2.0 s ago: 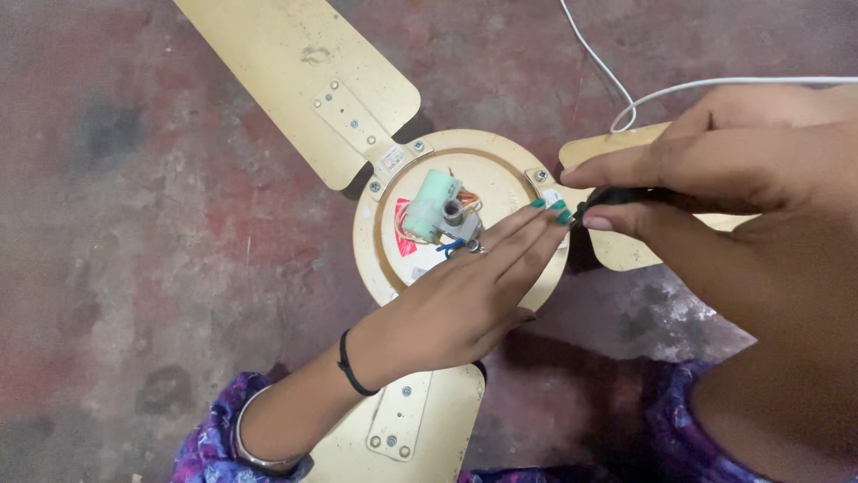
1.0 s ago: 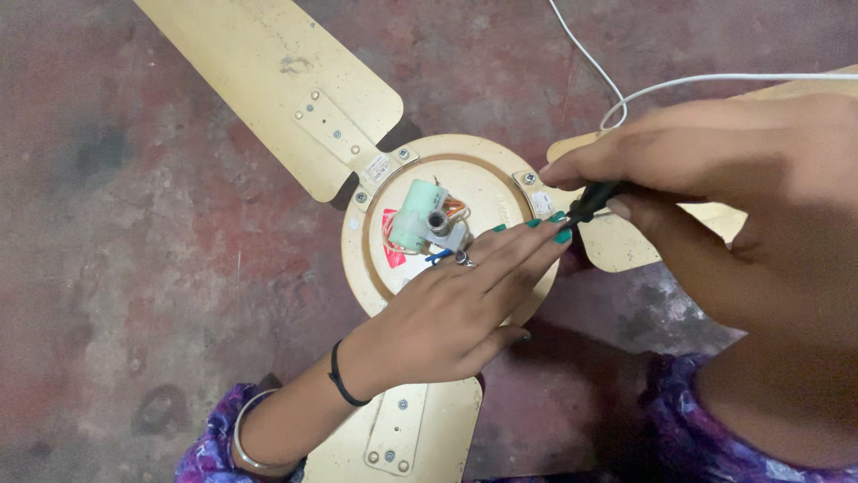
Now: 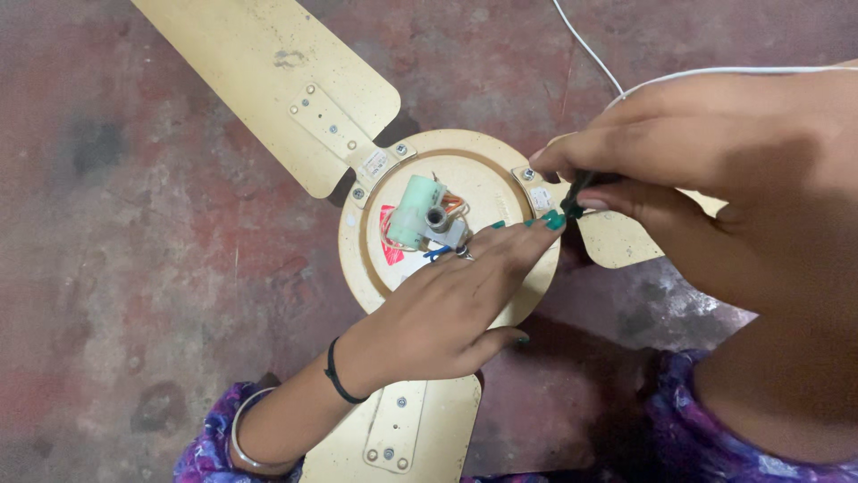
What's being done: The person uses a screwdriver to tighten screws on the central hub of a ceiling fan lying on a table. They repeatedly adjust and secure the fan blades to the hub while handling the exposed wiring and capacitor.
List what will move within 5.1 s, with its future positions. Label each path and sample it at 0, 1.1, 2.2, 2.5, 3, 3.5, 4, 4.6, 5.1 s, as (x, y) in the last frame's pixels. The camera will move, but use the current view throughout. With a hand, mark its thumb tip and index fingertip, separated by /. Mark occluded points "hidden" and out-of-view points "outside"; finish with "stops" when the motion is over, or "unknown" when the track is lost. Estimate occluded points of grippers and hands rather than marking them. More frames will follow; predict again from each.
black-handled screwdriver: (576, 192) hidden (615, 170) (583, 214) (585, 185) (587, 154) (545, 198) (601, 186) (606, 197)
left hand: (507, 331)/(544, 224) (508, 345)/(540, 256) (512, 350)/(552, 250) (508, 347)/(550, 241) (509, 348)/(541, 221) (528, 324)/(526, 183) (523, 323)/(535, 214) (522, 327)/(563, 233) (524, 331)/(556, 240)
right hand: (581, 196)/(551, 159) (573, 236)/(488, 205) (562, 161)/(639, 160) (583, 187)/(585, 143) (649, 211)/(554, 210) (593, 166)/(580, 104) (599, 183)/(523, 146) (605, 172)/(598, 120) (664, 209)/(559, 217)

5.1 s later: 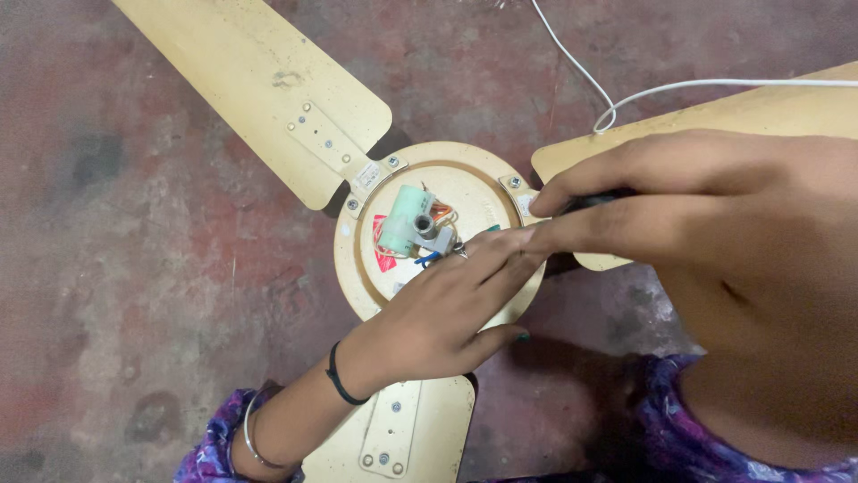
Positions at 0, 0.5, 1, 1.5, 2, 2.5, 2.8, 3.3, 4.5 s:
black-handled screwdriver: (587, 204) (599, 210) (610, 179) (605, 203) (591, 217) (589, 208) (597, 221) (593, 204) (584, 213)
left hand: (515, 334)/(546, 246) (512, 336)/(556, 266) (511, 339)/(558, 271) (514, 339)/(553, 276) (514, 339)/(545, 248) (509, 337)/(540, 252) (509, 344)/(546, 280) (507, 343)/(533, 304) (537, 264)/(560, 228)
right hand: (642, 214)/(544, 222) (601, 219)/(598, 175) (561, 164)/(642, 189) (541, 177)/(629, 222) (568, 170)/(615, 174) (601, 218)/(594, 173) (590, 221)/(606, 169) (607, 197)/(601, 130) (597, 220)/(580, 178)

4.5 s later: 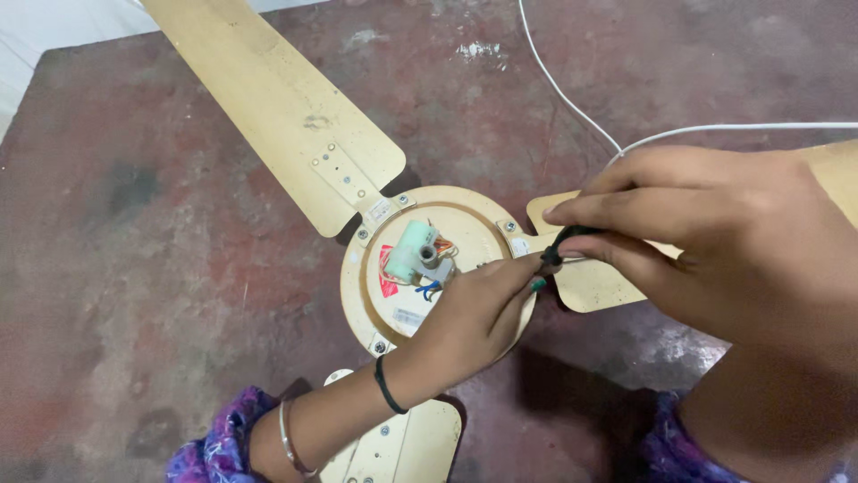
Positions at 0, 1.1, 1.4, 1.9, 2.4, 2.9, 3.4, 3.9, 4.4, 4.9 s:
black-handled screwdriver: (566, 241) (552, 226) (556, 245) (561, 256) (559, 263) (564, 252) (574, 241) (569, 249) (579, 250) (592, 253)
left hand: (529, 288)/(551, 255) (529, 268)/(538, 254) (529, 273)/(540, 257) stops
right hand: (577, 248)/(563, 210) (558, 254)/(563, 203) (619, 264)/(547, 216) (596, 273)/(559, 235) (584, 272)/(546, 241) (591, 249)/(564, 215) (580, 279)/(601, 214) (574, 287)/(602, 222) (567, 279)/(603, 230) (568, 279)/(602, 219)

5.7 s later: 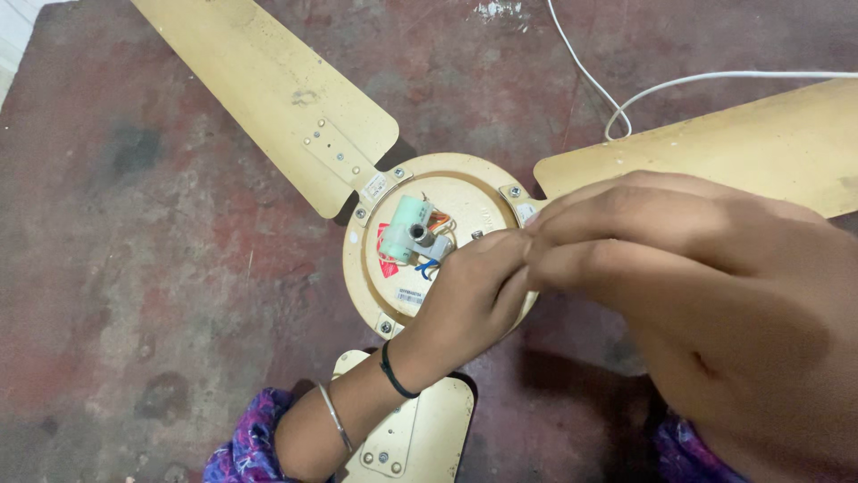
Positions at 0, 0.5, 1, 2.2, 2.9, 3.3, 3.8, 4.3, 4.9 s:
black-handled screwdriver: (582, 239) (578, 239) (581, 229) (557, 269) (612, 220) (568, 222) (602, 219) (631, 216) (560, 208)
left hand: (537, 265)/(541, 257) (535, 263)/(546, 242) (535, 258)/(546, 231) (527, 262)/(534, 253) (537, 258)/(553, 233) (524, 261)/(538, 244) (522, 259)/(538, 237) (537, 255)/(555, 228) (532, 255)/(534, 210)
right hand: (586, 285)/(547, 247) (613, 277)/(577, 247) (589, 263)/(567, 225) (560, 284)/(569, 219) (570, 231)/(588, 182) (573, 283)/(533, 241) (586, 224)/(520, 204) (571, 210)/(613, 154) (553, 245)/(523, 191)

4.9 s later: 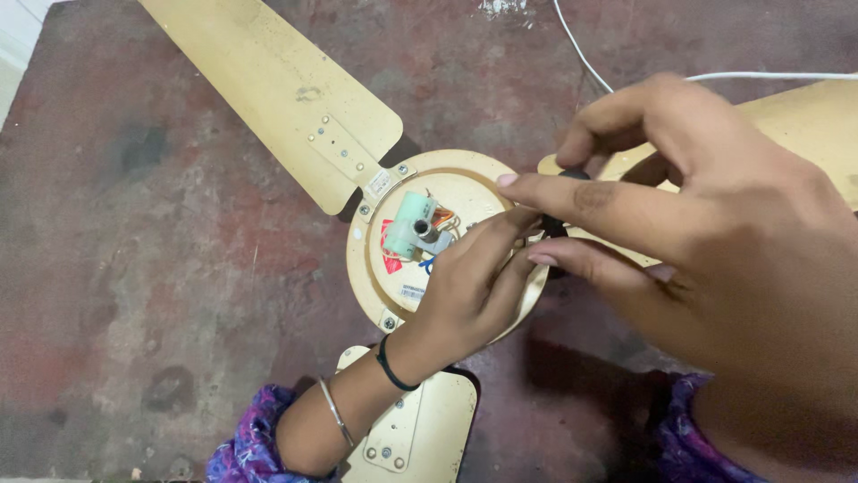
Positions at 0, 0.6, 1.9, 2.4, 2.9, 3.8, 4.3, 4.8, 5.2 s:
black-handled screwdriver: (563, 201) (561, 207) (577, 189) (601, 184) (604, 198) (611, 222) (568, 240) (602, 187) (608, 213)
left hand: (535, 250)/(537, 205) (543, 239)/(536, 197) (540, 239)/(540, 200) (541, 250)/(537, 219) (539, 259)/(538, 229) (543, 248)/(546, 230) stops
right hand: (556, 239)/(526, 184) (551, 229)/(555, 163) (548, 191)/(552, 133) (556, 273)/(530, 193) (614, 286)/(543, 239) (542, 236)/(549, 143) (554, 266)/(538, 193) (613, 215)/(541, 187) (571, 232)/(562, 157)

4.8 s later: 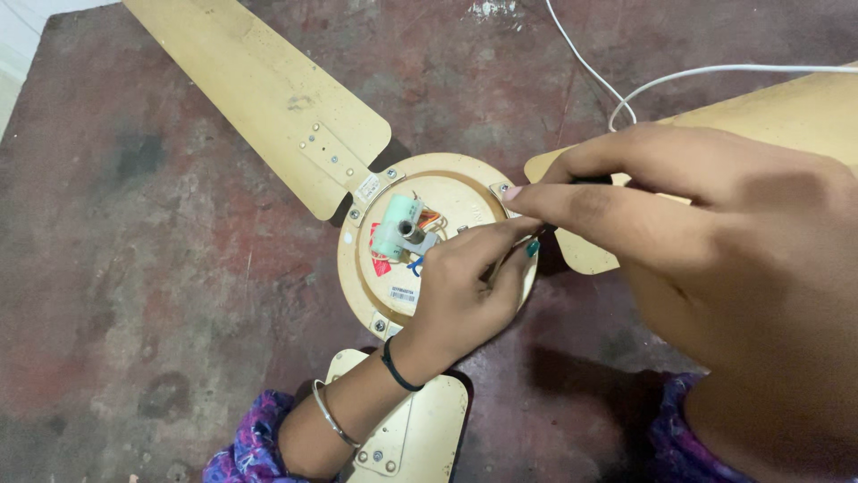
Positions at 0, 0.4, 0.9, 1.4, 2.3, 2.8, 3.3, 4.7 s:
black-handled screwdriver: (585, 185) (589, 210) (588, 195) (584, 235) (572, 220) (592, 216) (680, 210) (560, 131)
left hand: (521, 250)/(535, 224) (534, 246)/(539, 229) (537, 254)/(530, 219) (522, 254)/(543, 220) (537, 259)/(525, 217) (532, 252)/(527, 237) (574, 270)/(538, 258) (567, 377)/(579, 364)
right hand: (597, 212)/(524, 186) (555, 229)/(542, 156) (610, 215)/(530, 192) (609, 214)/(576, 187) (582, 219)/(569, 172) (596, 233)/(583, 175) (683, 237)/(680, 179) (560, 147)/(559, 101)

